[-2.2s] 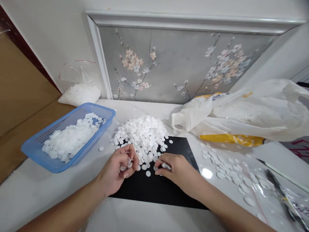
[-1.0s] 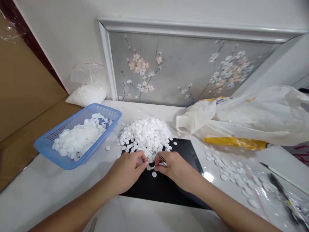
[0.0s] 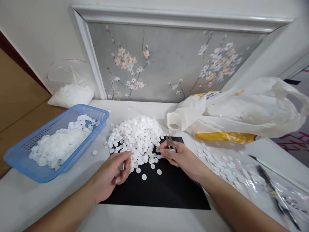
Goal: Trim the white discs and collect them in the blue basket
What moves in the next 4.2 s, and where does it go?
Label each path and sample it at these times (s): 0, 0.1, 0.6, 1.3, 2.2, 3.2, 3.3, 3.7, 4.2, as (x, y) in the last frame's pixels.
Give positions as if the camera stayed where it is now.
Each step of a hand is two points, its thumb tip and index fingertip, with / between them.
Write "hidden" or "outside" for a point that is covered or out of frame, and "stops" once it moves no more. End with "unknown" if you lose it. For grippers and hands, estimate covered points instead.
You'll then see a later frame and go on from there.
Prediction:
small metal thread snips: (170, 144) (169, 146) (164, 154) (160, 161) (162, 159) (158, 167) (159, 165) (165, 150) (163, 166)
left hand: (132, 153)/(125, 171) (133, 150)/(124, 172) (137, 159)/(137, 165) (136, 178)/(136, 185) (137, 180)/(137, 185) (138, 169)/(135, 175) (137, 167)/(134, 173) (128, 169)/(129, 169) (138, 184)/(138, 184)
right hand: (160, 149)/(162, 151) (157, 153)/(159, 155) (157, 159)/(159, 162) (153, 160)/(152, 165) (152, 167)/(155, 172) (154, 172)/(158, 177) (153, 170)/(158, 174) (155, 154)/(157, 162) (152, 171)/(152, 173)

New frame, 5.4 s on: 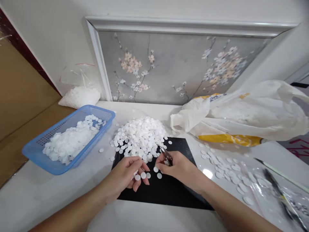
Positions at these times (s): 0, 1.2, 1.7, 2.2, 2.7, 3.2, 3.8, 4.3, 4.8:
small metal thread snips: (167, 155) (96, 119) (116, 115) (173, 165) (165, 178) (161, 181) (162, 182) (161, 182) hidden
small handful of white discs: (167, 162) (94, 134) hidden hidden hidden hidden hidden hidden hidden
white disc: hidden hidden hidden (158, 177) (156, 175) (156, 180) (157, 180) (157, 181) (155, 183)
right hand: (160, 164)/(161, 168) (88, 123)/(82, 133) (107, 116)/(109, 126) (177, 167)/(168, 151) (171, 183)/(160, 167) (170, 186)/(157, 171) (170, 187)/(157, 173) (170, 187)/(157, 174) (175, 167)/(168, 158)

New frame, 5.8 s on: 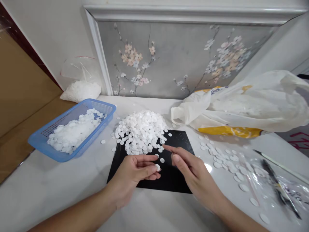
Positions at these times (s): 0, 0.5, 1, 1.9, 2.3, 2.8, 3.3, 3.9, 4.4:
small metal thread snips: hidden (160, 164) (161, 168) (161, 168) (161, 168) (171, 162) (178, 157) (177, 159) (161, 163)
white disc: (158, 168) (154, 165) (155, 166) (156, 166) (156, 166) (156, 167) (134, 160) hidden hidden
left hand: (160, 166)/(159, 159) (157, 163)/(157, 164) (158, 164)/(159, 167) (160, 164)/(161, 169) (159, 164)/(161, 169) (158, 164)/(160, 165) (138, 153)/(140, 151) (148, 163)/(148, 167) (156, 162)/(155, 164)
right hand: (171, 156)/(162, 151) (168, 169)/(158, 155) (168, 171)/(157, 160) (168, 171)/(156, 159) (169, 171)/(157, 160) (180, 154)/(171, 142) (170, 154)/(171, 160) (168, 155)/(166, 157) (168, 167)/(156, 154)

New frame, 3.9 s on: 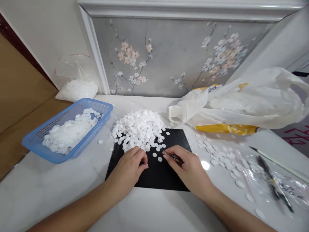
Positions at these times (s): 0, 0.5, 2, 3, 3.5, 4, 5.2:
small metal thread snips: (175, 158) (158, 163) (158, 168) (157, 169) (158, 169) hidden (159, 166)
white disc: (148, 164) (149, 164) (152, 168) (152, 168) (152, 169) (142, 152) hidden
left hand: (146, 163)/(146, 167) (154, 161)/(152, 164) (155, 165)/(156, 170) (154, 166)/(154, 172) (154, 167)/(155, 172) (143, 148)/(142, 157) (151, 166)/(150, 168)
right hand: (165, 155)/(164, 157) (166, 166)/(154, 154) (165, 172)/(152, 159) (164, 172)/(152, 160) (164, 172)/(152, 162) (168, 169)/(157, 162) (153, 164)/(148, 163)

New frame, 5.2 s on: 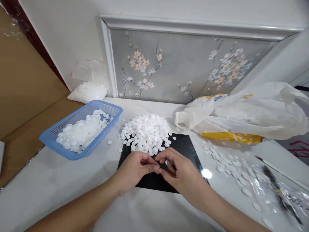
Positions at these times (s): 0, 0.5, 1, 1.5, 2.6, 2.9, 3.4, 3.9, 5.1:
small metal thread snips: (170, 167) (166, 163) (164, 165) (164, 166) (175, 165) (168, 172) (179, 163) (187, 160) (169, 167)
left hand: (162, 166)/(161, 169) (162, 162)/(160, 163) (162, 165)/(162, 166) (162, 166)/(162, 167) (145, 160)/(146, 159) (148, 160)/(151, 162) (161, 168)/(164, 169) (164, 163)/(160, 168) (165, 164)/(167, 167)
right hand: (163, 165)/(159, 164) (172, 166)/(161, 150) (171, 168)/(161, 158) (170, 168)/(160, 159) (169, 168)/(165, 165) (167, 168)/(162, 169) (173, 161)/(176, 166) (178, 158)/(175, 161) (175, 169)/(163, 158)

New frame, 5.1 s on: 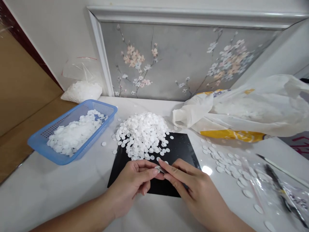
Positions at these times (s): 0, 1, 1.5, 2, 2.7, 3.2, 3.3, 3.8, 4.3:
small metal thread snips: (164, 171) (163, 172) (164, 176) (164, 177) (163, 177) (164, 177) (166, 177) (180, 174) (174, 168)
white disc: (157, 169) (158, 172) (158, 175) (158, 177) (157, 176) (158, 177) (158, 178) (167, 197) hidden
left hand: (160, 168)/(162, 170) (160, 170)/(162, 175) (160, 174)/(162, 178) (160, 175)/(160, 177) (161, 174)/(161, 177) (161, 175)/(162, 178) (161, 176)/(163, 177) (171, 200)/(170, 203) (157, 162)/(149, 185)
right hand: (169, 173)/(157, 161) (172, 175)/(158, 162) (173, 178)/(158, 165) (172, 178)/(159, 167) (170, 179)/(157, 167) (172, 176)/(159, 166) (176, 168)/(164, 158) (169, 171)/(176, 179) (171, 170)/(170, 175)

